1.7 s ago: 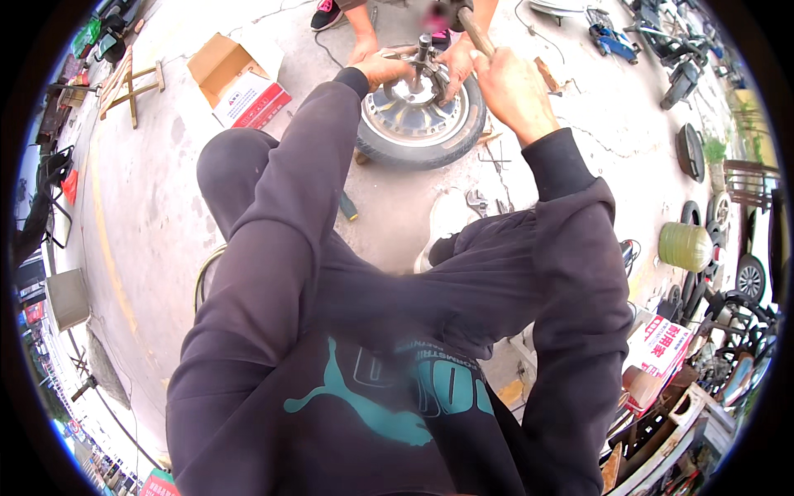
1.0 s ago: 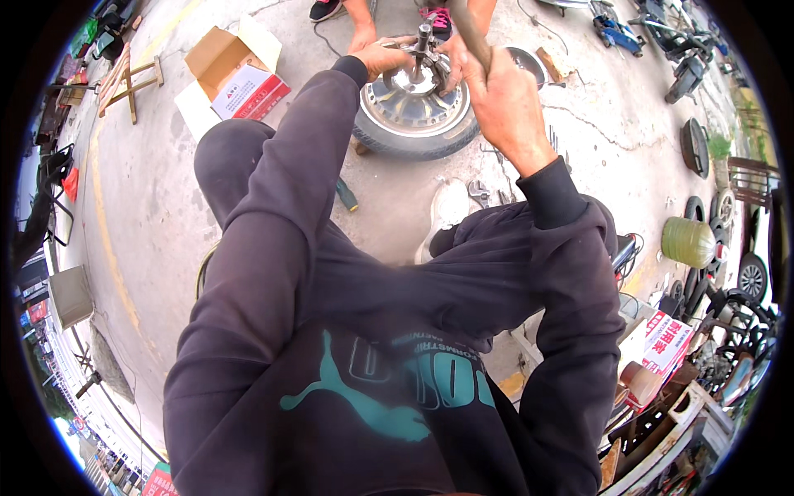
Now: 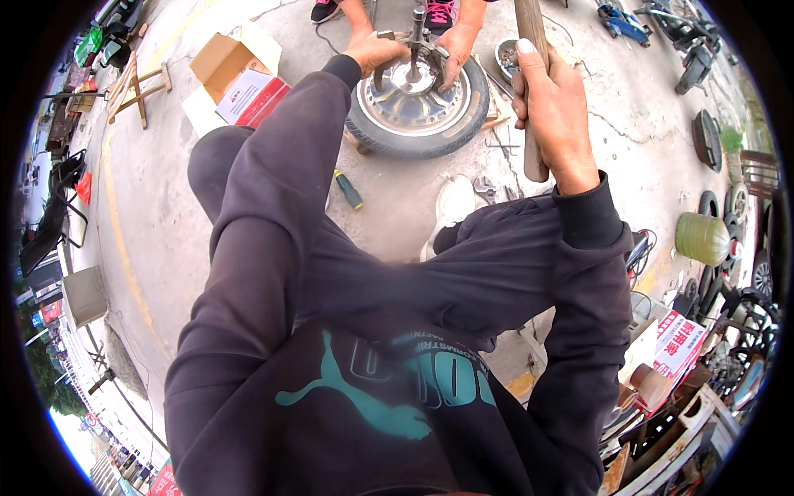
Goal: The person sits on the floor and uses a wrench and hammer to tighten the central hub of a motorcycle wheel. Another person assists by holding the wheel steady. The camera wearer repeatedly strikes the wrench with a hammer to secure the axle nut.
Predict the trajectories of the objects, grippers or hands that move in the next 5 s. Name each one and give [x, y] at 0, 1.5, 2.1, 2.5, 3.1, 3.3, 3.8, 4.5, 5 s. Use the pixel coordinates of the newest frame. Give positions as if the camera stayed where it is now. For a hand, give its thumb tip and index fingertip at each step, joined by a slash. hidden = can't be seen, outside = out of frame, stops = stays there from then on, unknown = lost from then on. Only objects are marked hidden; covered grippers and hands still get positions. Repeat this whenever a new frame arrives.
ball-peen hammer with wooden handle: [532, 50] [527, 175] [519, 193] stops
three-jaw metal gear puller: [416, 47] [412, 54] [435, 54] [435, 51] [427, 55] [422, 51] [416, 53] [420, 51] [423, 49]
left hand: [409, 56]/[408, 51] [417, 70]/[420, 48] [440, 71]/[428, 50] [444, 73]/[428, 49] [433, 68]/[418, 49] [429, 67]/[407, 45] [411, 78]/[399, 47] [397, 65]/[397, 50] [405, 60]/[412, 54]
right hand: [523, 45]/[523, 69] [530, 192]/[541, 194] [437, 35]/[456, 53] [462, 50]/[457, 44] [448, 52]/[449, 44] [439, 45]/[442, 39] [421, 42]/[434, 38] [406, 51]/[413, 42] [396, 54]/[405, 45]

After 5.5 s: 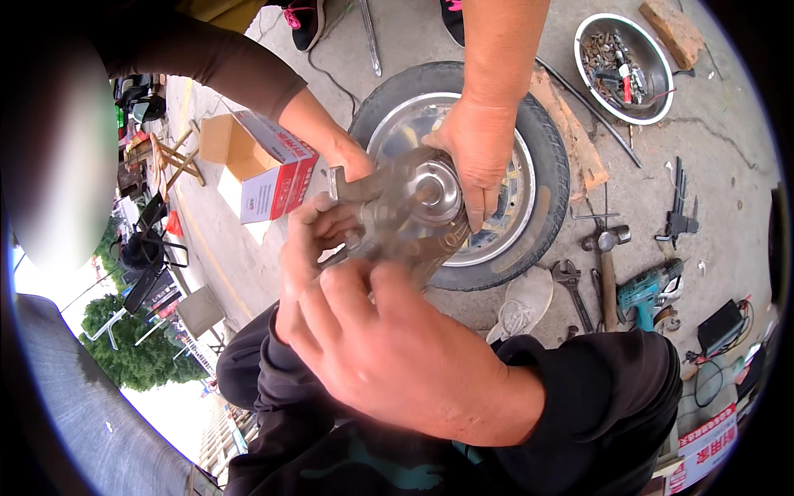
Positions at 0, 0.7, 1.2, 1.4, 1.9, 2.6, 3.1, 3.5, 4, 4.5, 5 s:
three-jaw metal gear puller: [378, 221] [379, 215] [351, 192] [342, 184] [341, 145] [351, 163] [387, 196] [404, 190] [390, 202] [387, 213] [411, 203]
left hand: [373, 259]/[333, 202] [367, 262]/[343, 144] [334, 233]/[322, 137] [333, 216]/[325, 127] [317, 159]/[323, 93] [337, 187]/[348, 108] [370, 228]/[390, 149] [382, 225]/[399, 137] [376, 226]/[395, 143] [385, 221]/[397, 195] [420, 190]/[430, 169]
right hand: [335, 320]/[344, 287] [490, 294]/[506, 254] [570, 289]/[582, 280] [570, 322]/[587, 315] [597, 342]/[605, 339] [580, 341]/[591, 339] [603, 315]/[605, 310] [606, 240]/[614, 195] [428, 92]/[456, 81] [313, 211]/[313, 162] [360, 208]/[377, 178]

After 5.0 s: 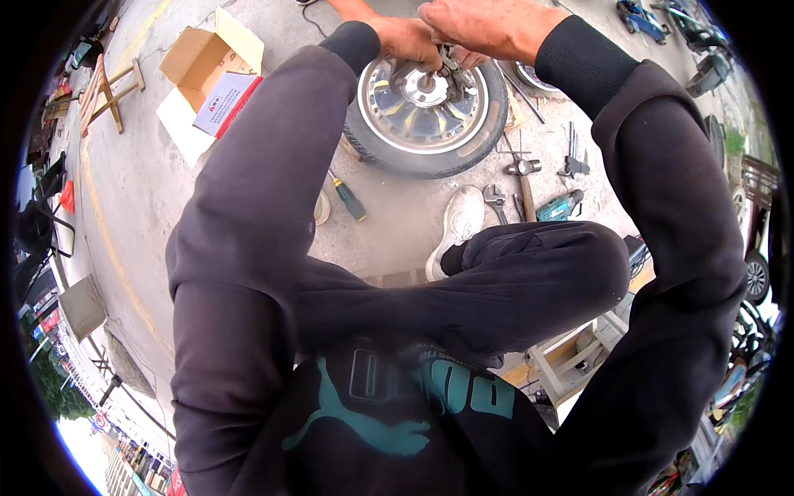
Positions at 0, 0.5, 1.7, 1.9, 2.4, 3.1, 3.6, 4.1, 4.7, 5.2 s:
three-jaw metal gear puller: [444, 64] [446, 55] [444, 60] [446, 62] [450, 69] [428, 59] [440, 61] [436, 54] [443, 59] [441, 59]
large dark adjustable wrench: [498, 206] [498, 206] [498, 206] [498, 206] [498, 206] [498, 206] [526, 181] [600, 113] [529, 75] [520, 49]
left hand: [438, 70]/[440, 65] [443, 66]/[459, 64] [441, 63]/[437, 38] [449, 62]/[443, 40] [443, 63]/[440, 44] [433, 59]/[422, 41] [439, 57]/[427, 36] [440, 58]/[428, 35] [448, 65]/[432, 37] [443, 63]/[435, 36]
right hand: [447, 35]/[460, 27] [445, 28]/[468, 24] [451, 35]/[465, 32] [465, 38]/[482, 29] [441, 38]/[453, 27] [489, 197]/[496, 195] [568, 206]/[567, 198] [587, 54]/[568, 58] [497, 46]/[488, 61] [482, 37]/[481, 54]

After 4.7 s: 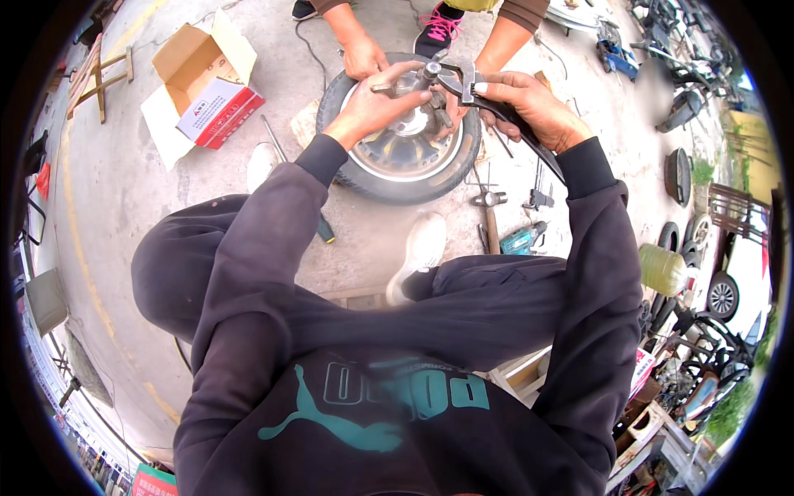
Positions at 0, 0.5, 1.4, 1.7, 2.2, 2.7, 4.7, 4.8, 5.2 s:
three-jaw metal gear puller: [424, 92] [423, 92] [416, 95] [419, 90] [430, 99] [425, 93] hidden hidden [442, 93]
large dark adjustable wrench: [506, 114] [501, 86] [496, 109] [463, 145] [408, 57] [486, 48] [287, 102] [309, 88] [481, 16]
left hand: [429, 99]/[417, 70] [425, 96]/[420, 69] [426, 117]/[419, 74] [429, 111]/[422, 68] [437, 112]/[432, 76] [432, 115]/[421, 67] [433, 93]/[413, 61] [437, 87]/[409, 55] [451, 123]/[442, 77]
right hand: [479, 84]/[468, 98] [466, 76]/[463, 91] [470, 98]/[463, 106] [486, 232]/[469, 187] outside [524, 27]/[526, 14] [250, 115]/[257, 109] [247, 97]/[257, 91] outside

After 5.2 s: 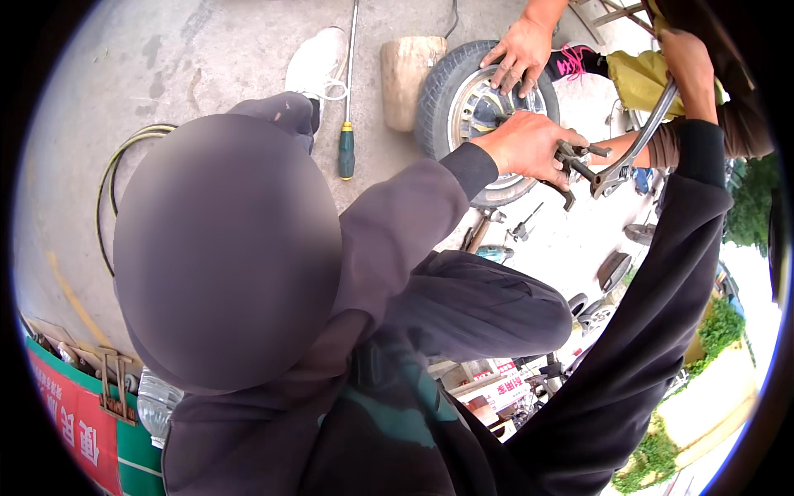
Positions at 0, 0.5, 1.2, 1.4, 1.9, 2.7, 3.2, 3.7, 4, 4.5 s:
large dark adjustable wrench: [640, 139] [635, 151] [612, 217] [592, 224] [550, 231] [531, 216] [541, 208] [606, 138] [625, 115] [631, 143]
left hand: [563, 190]/[581, 147] [559, 185]/[586, 142] [559, 188]/[579, 146] [560, 184]/[578, 143] [562, 184]/[578, 142] [551, 165]/[579, 136] [559, 179]/[577, 143] [562, 172]/[572, 135] [564, 192]/[581, 150] [556, 191]/[579, 151]
right hand: [663, 34]/[669, 43] [655, 109]/[668, 85] [635, 223]/[619, 238] [597, 247]/[580, 261] [521, 253]/[495, 267] [458, 205]/[505, 189] [413, 209]/[439, 221] outside/[524, 13] outside/[612, 3] [648, 54]/[649, 74]

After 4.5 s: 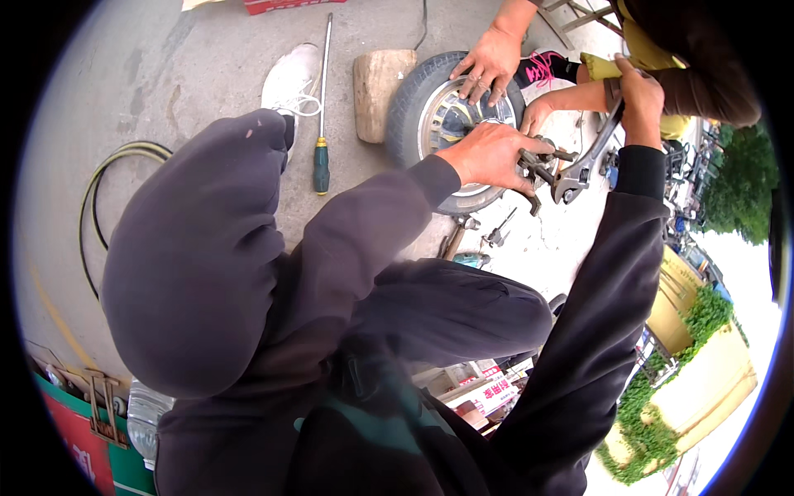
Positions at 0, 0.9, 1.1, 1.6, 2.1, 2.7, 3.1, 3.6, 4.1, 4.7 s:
ball-peen hammer with wooden handle: [455, 239] [455, 239] [455, 239] [444, 234] [573, 289] [578, 237] [567, 225] [570, 235] [578, 238] [610, 265]
three-jaw metal gear puller: [541, 167] [506, 130] [488, 120] [473, 113] [501, 120] [506, 124] [508, 125] [516, 125] [519, 122] [512, 122]
large dark adjustable wrench: [600, 141] [492, 239] [428, 248] [425, 240] stops
left hand: [527, 194]/[548, 153] [507, 145]/[516, 102] [499, 134]/[492, 81] [490, 130]/[468, 87] [484, 134]/[494, 116] [494, 129]/[494, 112] [496, 131]/[492, 114] [497, 141]/[494, 123] [496, 135]/[494, 117] [491, 136]/[484, 115]
right hand: [616, 52]/[618, 72] [478, 232]/[478, 236] [415, 242]/[420, 245] [439, 232]/[448, 233] [574, 290]/[567, 280] [562, 250]/[564, 258] [555, 237]/[556, 246] [547, 250]/[550, 257] [565, 246]/[558, 250] [602, 270]/[585, 270]

